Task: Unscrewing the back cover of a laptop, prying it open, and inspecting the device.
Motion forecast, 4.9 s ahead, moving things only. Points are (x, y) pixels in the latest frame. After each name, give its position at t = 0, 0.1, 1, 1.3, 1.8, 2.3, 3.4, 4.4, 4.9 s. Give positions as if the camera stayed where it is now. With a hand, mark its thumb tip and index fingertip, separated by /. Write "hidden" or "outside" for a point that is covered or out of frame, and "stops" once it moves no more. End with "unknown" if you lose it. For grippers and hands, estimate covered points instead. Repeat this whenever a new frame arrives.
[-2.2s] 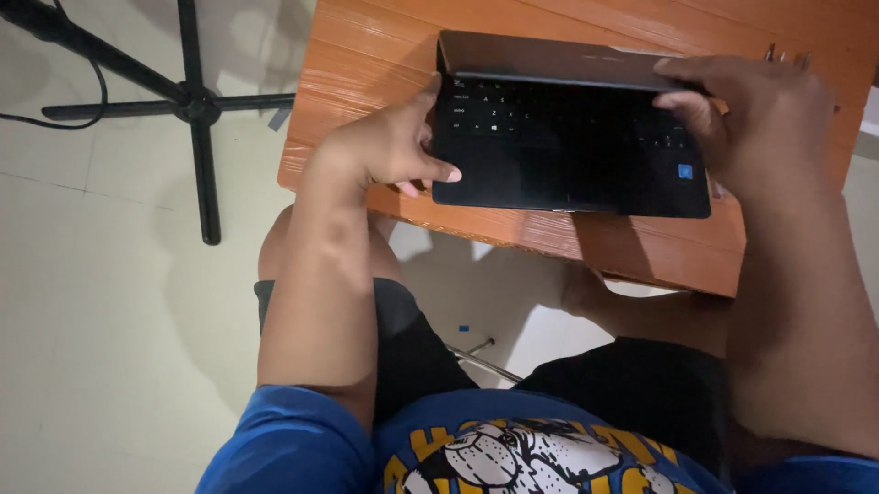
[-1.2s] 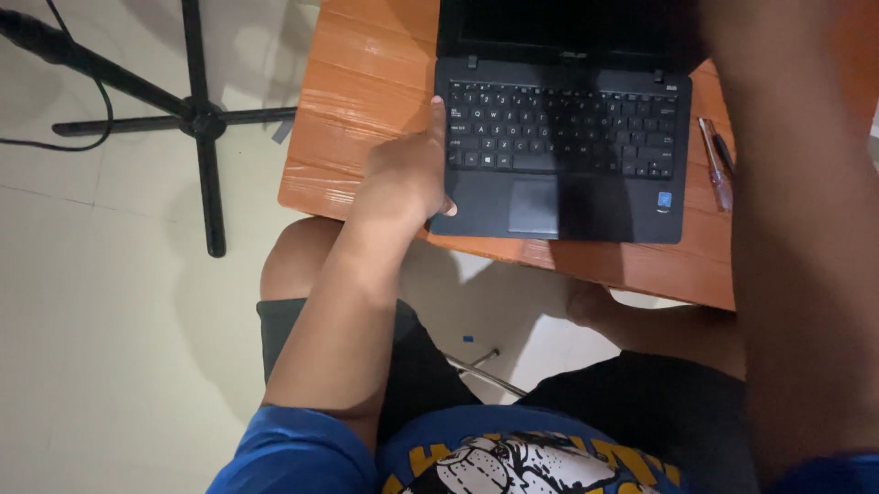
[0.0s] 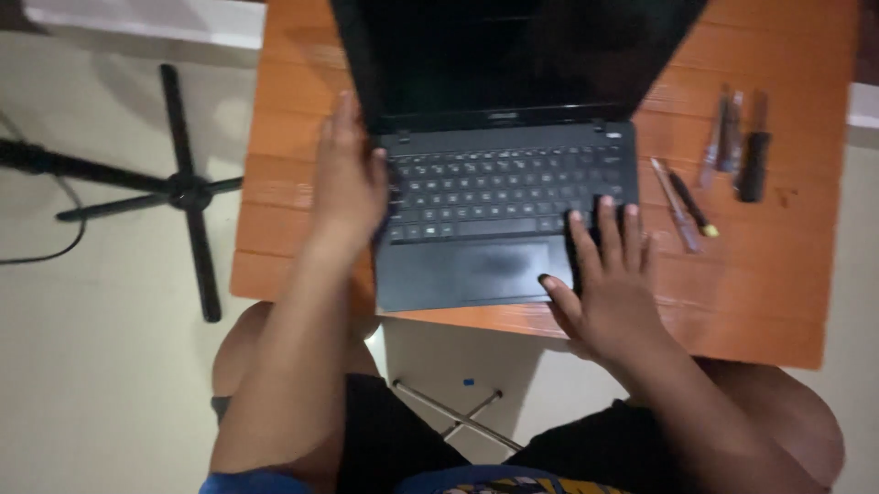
left hand: (379, 149)/(358, 99) (383, 157)/(359, 112) (371, 146)/(368, 113) (372, 150)/(369, 114) (372, 146)/(381, 119) (368, 128)/(347, 64) (439, 192)/(421, 155) (518, 315)/(551, 227) (517, 313)/(554, 237)
right hand: (545, 284)/(575, 216) (546, 284)/(575, 216) (551, 280)/(578, 214) (534, 312)/(572, 216) stops

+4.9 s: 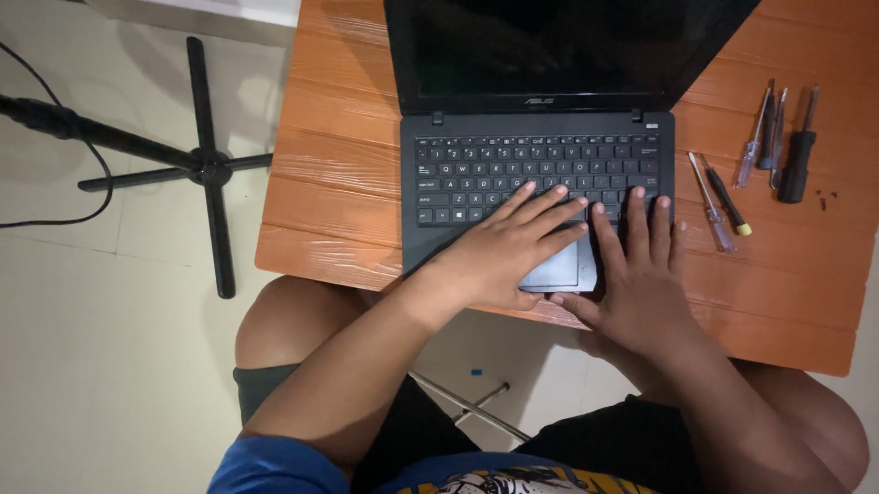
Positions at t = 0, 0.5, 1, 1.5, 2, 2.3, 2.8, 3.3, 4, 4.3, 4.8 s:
left hand: (541, 304)/(585, 228) (544, 303)/(584, 226) (545, 303)/(584, 225) (550, 302)/(587, 218) (563, 298)/(583, 205) (561, 240)/(540, 158) (403, 145)/(417, 133) (417, 148)/(418, 146) (441, 153)/(428, 140) (454, 158)/(442, 148) (510, 154)/(520, 110)

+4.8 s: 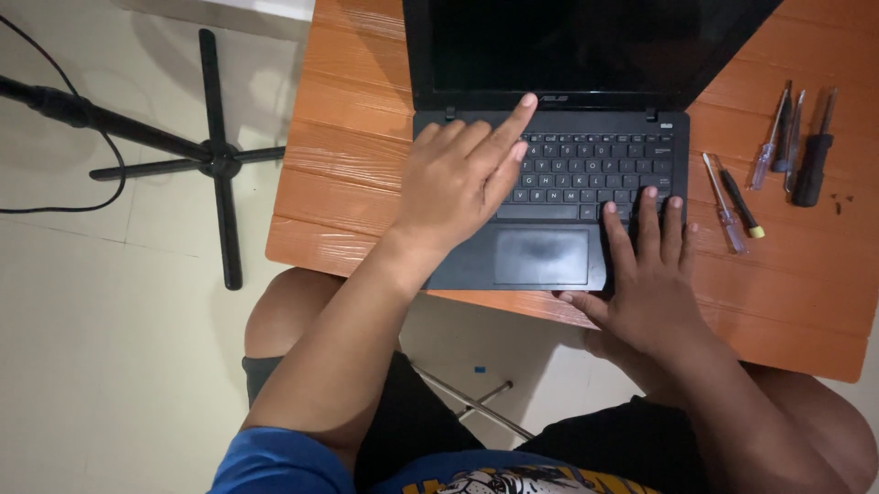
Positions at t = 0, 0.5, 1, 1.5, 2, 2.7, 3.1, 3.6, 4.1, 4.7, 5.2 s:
left hand: (519, 148)/(531, 104) (562, 251)/(600, 193) (455, 94)/(391, 12) (443, 101)/(403, 14) (451, 101)/(410, 15) (443, 104)/(403, 14) (425, 92)/(392, 10) (424, 91)/(397, 17) (385, 67)/(398, 56) (386, 59)/(388, 68) (388, 58)/(395, 68)

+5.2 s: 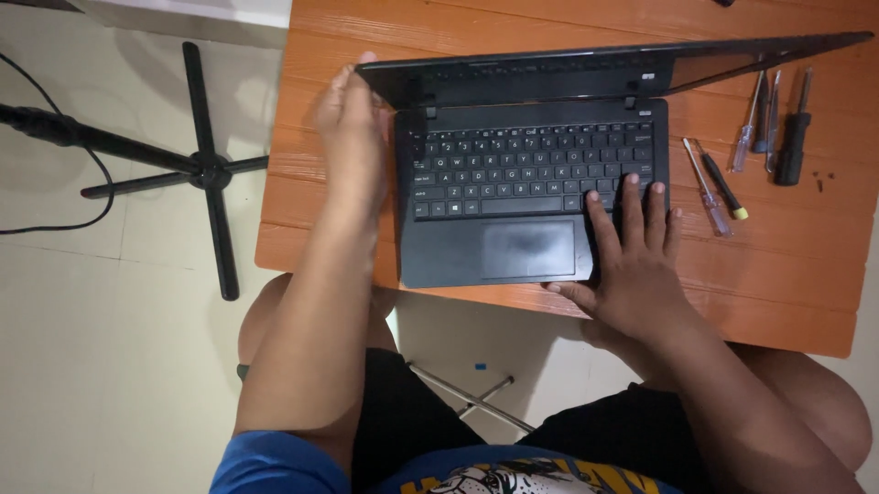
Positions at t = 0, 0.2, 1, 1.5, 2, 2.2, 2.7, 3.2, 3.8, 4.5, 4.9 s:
black ASUS laptop: (532, 156) (532, 155) (533, 158) (548, 176) (560, 194) (556, 197) (538, 188) (532, 191) (529, 189) (527, 199) (532, 207)
left hand: (365, 63)/(373, 73) (358, 65)/(370, 86) (346, 76)/(391, 87) (374, 117)/(393, 136) (377, 192)/(413, 156) (387, 210)/(414, 154) (405, 258)/(388, 208) (418, 284)/(390, 213) (460, 291)/(390, 207) (507, 277)/(536, 224) (519, 287)/(584, 267)
right hand: (551, 289)/(593, 196) (551, 289)/(593, 196) (551, 291)/(592, 197) (550, 289)/(590, 197) (565, 298)/(595, 201) (688, 241)/(683, 203) (719, 210)/(713, 202) (676, 242)/(685, 227) (646, 230)/(665, 218) (658, 240)/(646, 220) (716, 234)/(652, 272)

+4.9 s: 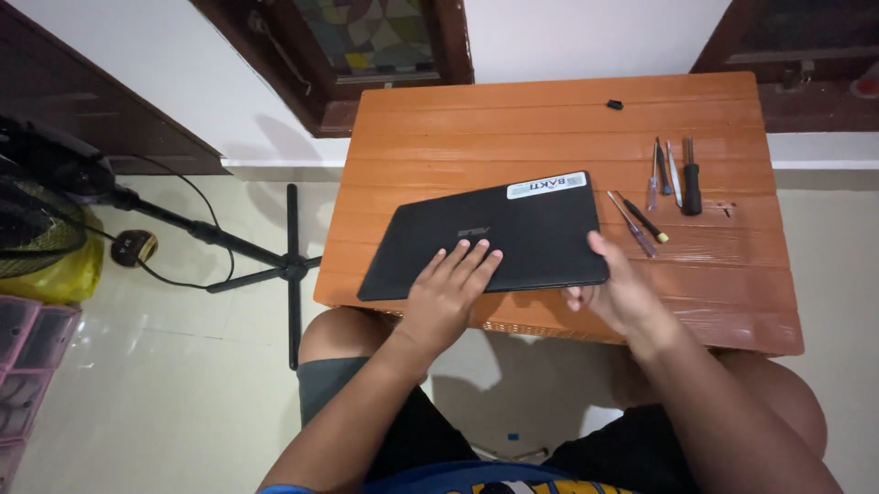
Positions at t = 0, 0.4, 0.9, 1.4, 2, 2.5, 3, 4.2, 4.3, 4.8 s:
black ASUS laptop: (489, 239) (535, 172) (438, 177) (440, 194) (459, 193) (467, 193) (505, 213) (488, 229) (490, 227) (496, 227)
left hand: (470, 280)/(499, 253) (461, 266)/(454, 237) (397, 259)/(383, 246) (404, 286)/(379, 240) (400, 246)/(397, 235) (410, 250)/(406, 235) (313, 210)/(362, 151) (423, 235)/(403, 220) stops
right hand: (594, 231)/(564, 265) (581, 237)/(570, 214) (608, 282)/(584, 253) (605, 288)/(577, 251) (623, 259)/(597, 213) (613, 278)/(595, 233) (663, 239)/(627, 210) (571, 217)/(584, 200) (569, 215)/(585, 195) (574, 217)/(587, 191)

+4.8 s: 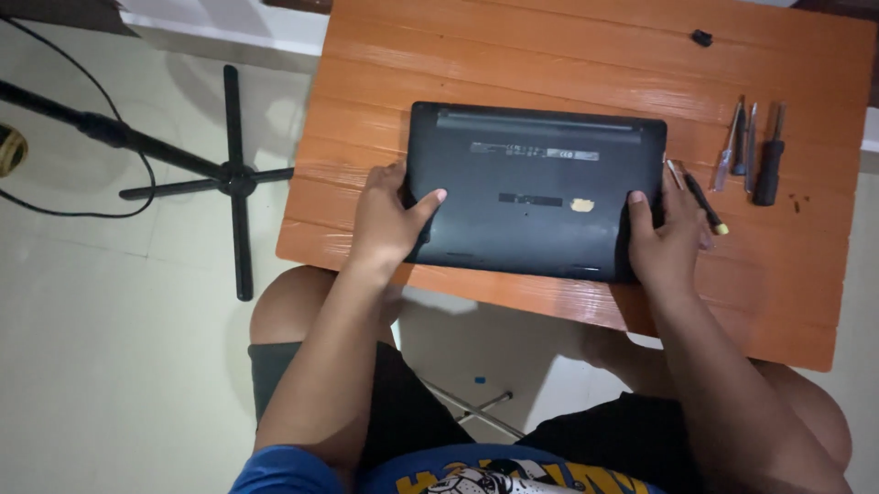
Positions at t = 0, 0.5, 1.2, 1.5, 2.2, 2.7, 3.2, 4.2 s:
left hand: (441, 196)/(409, 165) (440, 188)/(412, 163) (469, 220)/(420, 141) (481, 275)/(494, 188) (452, 191)/(448, 150) (394, 168)/(392, 202) (402, 164)/(384, 206) (481, 269)/(491, 181)
right hand: (635, 192)/(658, 161) (636, 191)/(654, 157) (572, 239)/(613, 176) (529, 277)/(546, 225) (527, 268)/(540, 243) (641, 224)/(662, 206) (670, 224)/(658, 233) (719, 214)/(717, 222)

